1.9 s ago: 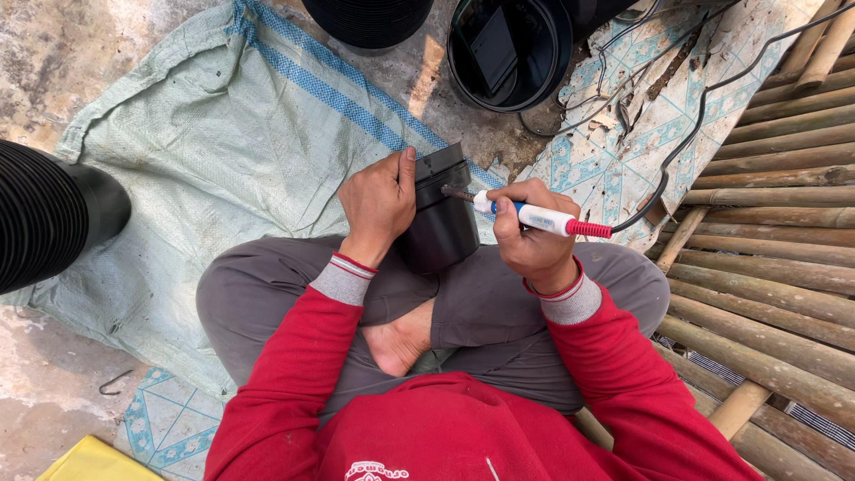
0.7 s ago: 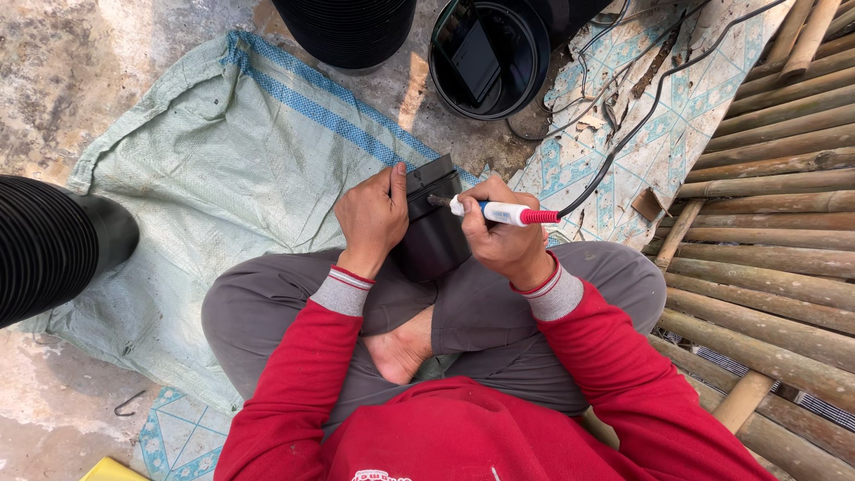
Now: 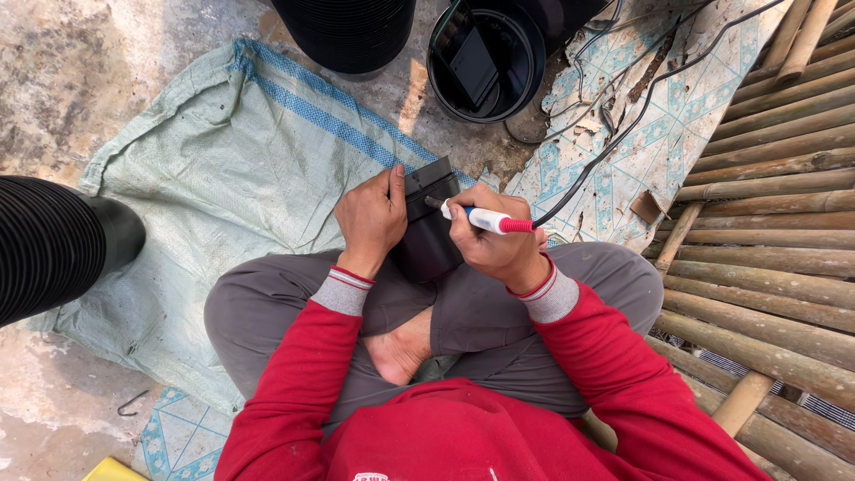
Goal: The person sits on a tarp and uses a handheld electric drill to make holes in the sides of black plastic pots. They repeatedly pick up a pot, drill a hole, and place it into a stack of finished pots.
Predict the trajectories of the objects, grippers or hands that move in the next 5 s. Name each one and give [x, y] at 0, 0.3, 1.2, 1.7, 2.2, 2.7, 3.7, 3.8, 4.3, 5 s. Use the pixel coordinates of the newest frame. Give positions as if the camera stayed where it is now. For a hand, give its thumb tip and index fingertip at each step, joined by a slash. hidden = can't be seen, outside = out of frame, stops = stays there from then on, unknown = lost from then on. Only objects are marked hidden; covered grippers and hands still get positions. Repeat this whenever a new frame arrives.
white soldering iron with red and blue trim: [484, 219] [644, 209] [693, 102] [697, 103] [695, 93] [689, 90] [678, 89] [693, 90] [763, 176] [640, 140]
dark gray plastic pot with rim holes: [427, 172] [419, 179] outside outside hidden outside outside hidden [527, 89] [474, 137]
black plastic pot: [427, 238] [425, 239] outside outside outside stops
black plastic pot: hidden hidden outside outside outside outside outside outside [600, 174] [472, 203]
left hand: [402, 165]/[398, 195] [373, 165]/[377, 196] outside outside outside outside outside outside [541, 208]/[505, 132] [464, 177]/[460, 130]
right hand: [453, 206]/[455, 205] [606, 180]/[590, 181] [726, 90]/[695, 107] [727, 82]/[697, 99] [714, 68]/[689, 80] [702, 69]/[677, 78] [693, 70]/[667, 77] [709, 70]/[683, 71] [765, 201]/[781, 133] [624, 119]/[608, 123]

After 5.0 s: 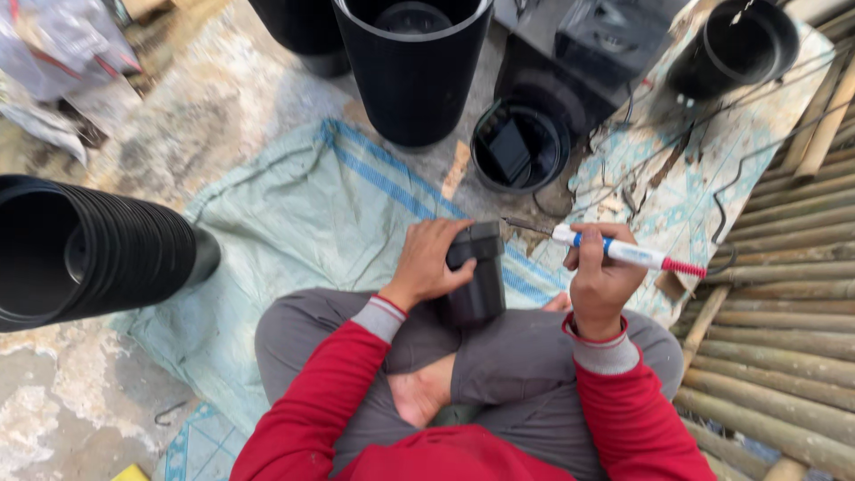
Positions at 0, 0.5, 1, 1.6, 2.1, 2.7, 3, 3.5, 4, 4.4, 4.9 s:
white soldering iron with red and blue trim: [604, 246] [559, 270] [553, 269] [542, 264] [530, 266] [527, 263] [524, 263] [595, 268] [544, 221] [577, 223] [810, 236]
dark gray plastic pot with rim holes: [478, 231] [478, 232] [480, 232] [480, 233] [480, 232] [482, 229] [483, 229] [480, 230] [468, 232] [500, 242] [698, 215]
black plastic pot: [473, 283] [470, 284] [470, 284] [471, 284] [471, 283] [471, 283] [471, 283] [471, 282] [461, 311] [497, 297] [659, 257]
left hand: [469, 261]/[467, 225] [456, 234]/[460, 227] [460, 233]/[463, 228] [463, 234]/[464, 228] [462, 233]/[464, 227] [462, 232]/[465, 226] [461, 232]/[464, 226] [457, 231]/[456, 230] [393, 221]/[422, 238] [453, 247]/[462, 226] unknown
right hand: [590, 229]/[579, 230] [537, 253]/[532, 256] [530, 252]/[526, 256] [516, 248]/[517, 253] [505, 248]/[506, 254] [503, 246]/[505, 252] [499, 247]/[502, 252] [563, 244]/[552, 243] [558, 213]/[535, 202] [563, 207]/[552, 202] [823, 216]/[800, 212]

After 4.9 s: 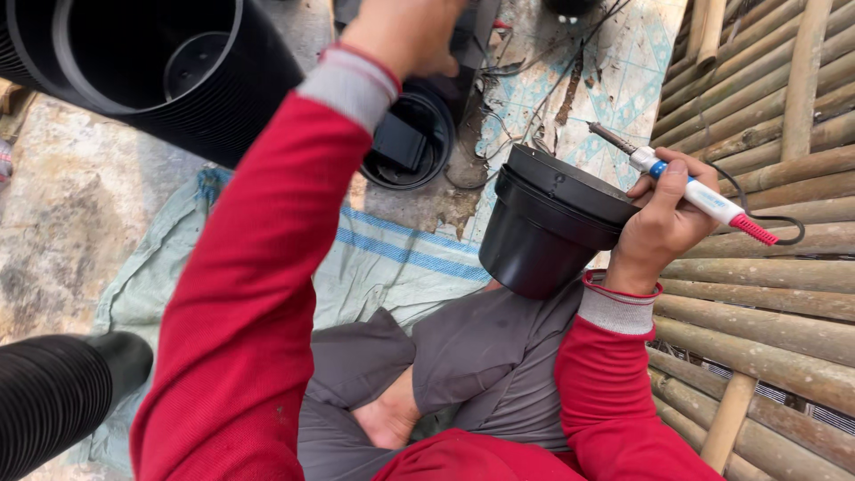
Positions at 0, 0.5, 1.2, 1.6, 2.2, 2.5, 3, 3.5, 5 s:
white soldering iron with red and blue trim: [675, 179] [676, 161] [675, 160] [665, 160] [437, 216] [414, 228] [427, 219] [474, 216] [440, 282]
dark gray plastic pot with rim holes: [572, 184] [573, 168] [570, 168] [562, 174] [375, 270] [354, 288] [370, 281] [369, 263] [374, 253]
black plastic pot: [545, 240] [547, 227] [544, 228] [539, 234] [393, 333] [371, 348] [385, 343] [383, 320] [386, 312]
right hand: [680, 158]/[662, 155] [680, 138]/[661, 137] [672, 137]/[655, 134] [660, 139]/[643, 136] [421, 208]/[411, 205] [398, 218]/[390, 219] [406, 211]/[402, 214] [447, 206]/[441, 207] [417, 270]/[414, 272]

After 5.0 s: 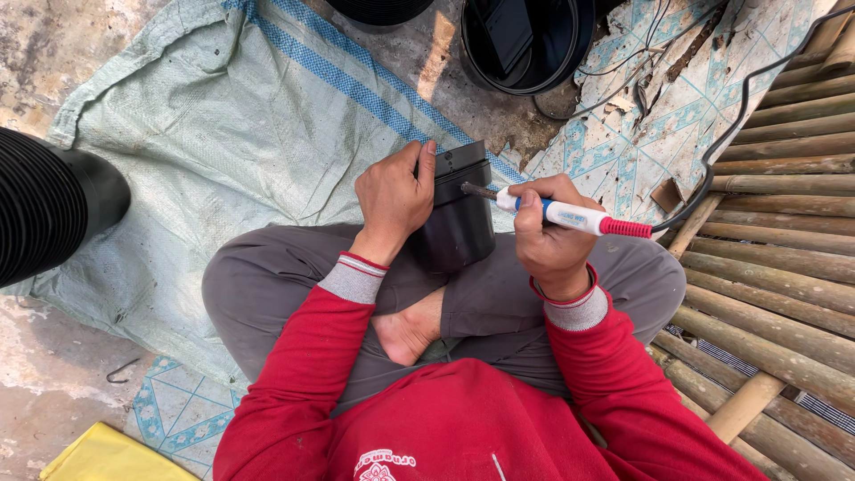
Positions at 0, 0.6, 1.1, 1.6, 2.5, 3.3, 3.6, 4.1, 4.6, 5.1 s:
white soldering iron with red and blue trim: [548, 210] [529, 197] [524, 196] [520, 195] [585, 134] [555, 148] [593, 190] [555, 219] [553, 213] [540, 213]
dark gray plastic pot with rim holes: [457, 158] [457, 154] [457, 155] [456, 154] [454, 166] [474, 185] [453, 151] [453, 140] stops
black plastic pot: [452, 222] [451, 220] [451, 222] [450, 222] [453, 246] [470, 250] [454, 215] stops
left hand: [433, 143]/[420, 174] [430, 141]/[419, 172] [429, 142]/[419, 173] [428, 142]/[419, 173] [370, 131]/[388, 172] [440, 183]/[416, 203] [422, 144]/[408, 172] [426, 134]/[413, 168] stops
right hand: [528, 191]/[519, 192] [504, 179]/[498, 183] [497, 177]/[492, 181] [495, 179]/[491, 182] [593, 126]/[566, 114] [540, 133]/[528, 133] [563, 169]/[559, 169] [525, 194]/[521, 195] [524, 191]/[520, 191] [511, 188]/[510, 190]

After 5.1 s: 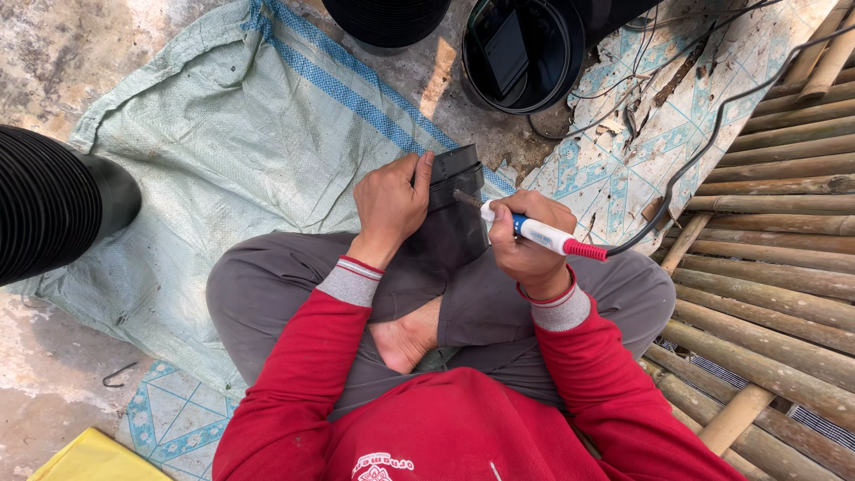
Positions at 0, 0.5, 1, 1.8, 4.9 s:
white soldering iron with red and blue trim: [529, 228] [524, 223] [519, 221] [510, 222] hidden
black plastic pot: [450, 224] [448, 225] [445, 225] [444, 222] outside
left hand: [431, 154]/[416, 184] [430, 154]/[417, 181] [430, 154]/[417, 182] [431, 151]/[417, 179] outside

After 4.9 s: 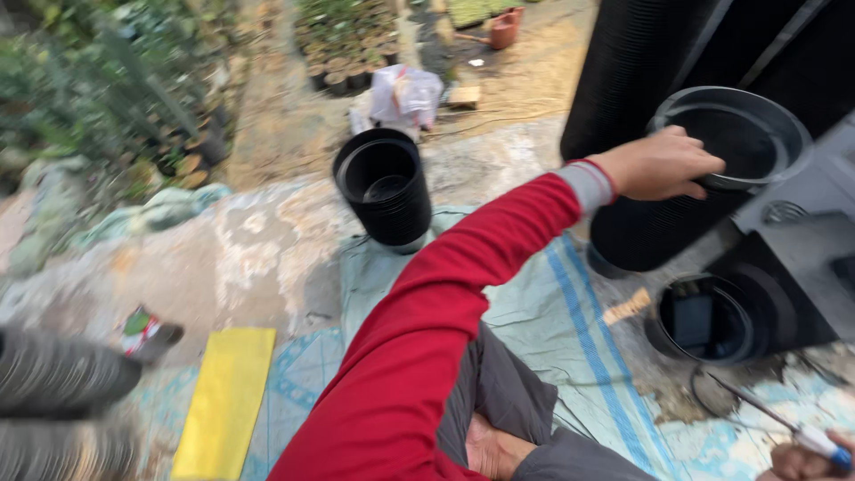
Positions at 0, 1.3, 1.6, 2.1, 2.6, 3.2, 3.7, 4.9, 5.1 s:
dark gray plastic pot with rim holes: [729, 134] [752, 224] [667, 388] [679, 408] [706, 433] [712, 432] stops
black plastic pot: [721, 180] [782, 313] [658, 466] outside outside outside [660, 476] [663, 473] [664, 468]
left hand: [736, 212]/[737, 182] [703, 290]/[692, 273] [621, 447]/[623, 394] outside outside outside outside outside outside

